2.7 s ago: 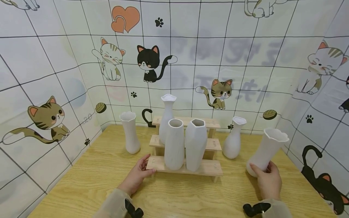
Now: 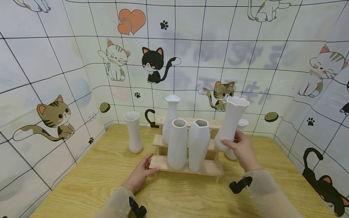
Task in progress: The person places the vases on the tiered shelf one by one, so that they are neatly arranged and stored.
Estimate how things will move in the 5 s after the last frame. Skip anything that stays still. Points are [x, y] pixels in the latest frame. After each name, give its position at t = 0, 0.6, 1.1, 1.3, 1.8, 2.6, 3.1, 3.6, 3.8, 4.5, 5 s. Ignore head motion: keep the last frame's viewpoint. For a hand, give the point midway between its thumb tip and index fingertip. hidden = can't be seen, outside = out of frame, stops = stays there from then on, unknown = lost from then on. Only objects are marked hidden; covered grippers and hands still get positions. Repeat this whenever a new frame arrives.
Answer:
white vase with wide scalloped rim: [230, 124] [222, 124] [218, 123] [216, 123] [212, 122] [210, 121] stops
white narrow-necked bulb vase: [240, 128] [240, 128] [240, 128] [240, 128] [240, 128] [240, 128] [240, 128] [240, 128] [240, 128] [235, 138] [234, 138]
right hand: [228, 134] [220, 132] [216, 133] [215, 133] [212, 132] [211, 132] [210, 132] [221, 134] [233, 138] [238, 145] [237, 145]

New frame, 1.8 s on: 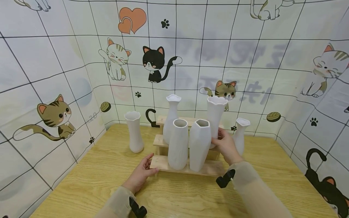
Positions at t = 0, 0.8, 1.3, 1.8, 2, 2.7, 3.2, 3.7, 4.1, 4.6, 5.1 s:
white narrow-necked bulb vase: [239, 139] [239, 139] [239, 139] [239, 139] [239, 139] [237, 140] [237, 139] [238, 139] [242, 135] [246, 122] [242, 108]
right hand: [214, 132] [212, 132] [211, 133] [222, 135] [234, 138] [240, 145] [239, 146] [239, 146] [243, 142] [247, 129] [243, 115]

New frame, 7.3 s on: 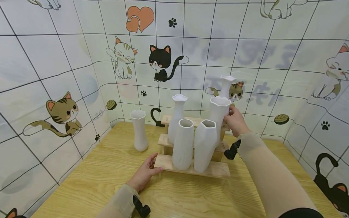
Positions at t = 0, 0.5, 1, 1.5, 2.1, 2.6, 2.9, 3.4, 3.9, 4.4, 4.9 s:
right hand: [226, 111] [226, 111] [226, 111] [226, 111] [228, 113] [236, 119] [242, 129] [240, 144] [234, 156] [230, 164] [228, 168]

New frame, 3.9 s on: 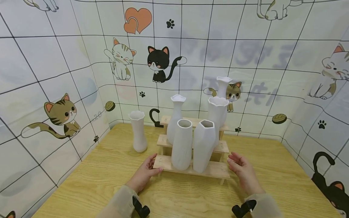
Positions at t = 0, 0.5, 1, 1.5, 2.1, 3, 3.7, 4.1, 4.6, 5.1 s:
left hand: [161, 160] [162, 161] [161, 160] [148, 150] [137, 137] [142, 141] stops
right hand: [232, 155] [229, 164] [227, 167] stops

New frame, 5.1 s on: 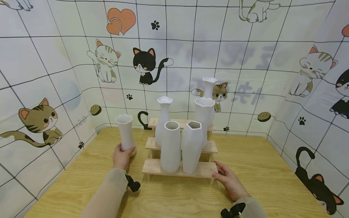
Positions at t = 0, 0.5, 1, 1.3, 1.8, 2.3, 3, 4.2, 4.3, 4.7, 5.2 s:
white vase with wide scalloped rim: [127, 135] [126, 128] [126, 118] [127, 112] [133, 102] [144, 97] [152, 98] [156, 99] [157, 98] stops

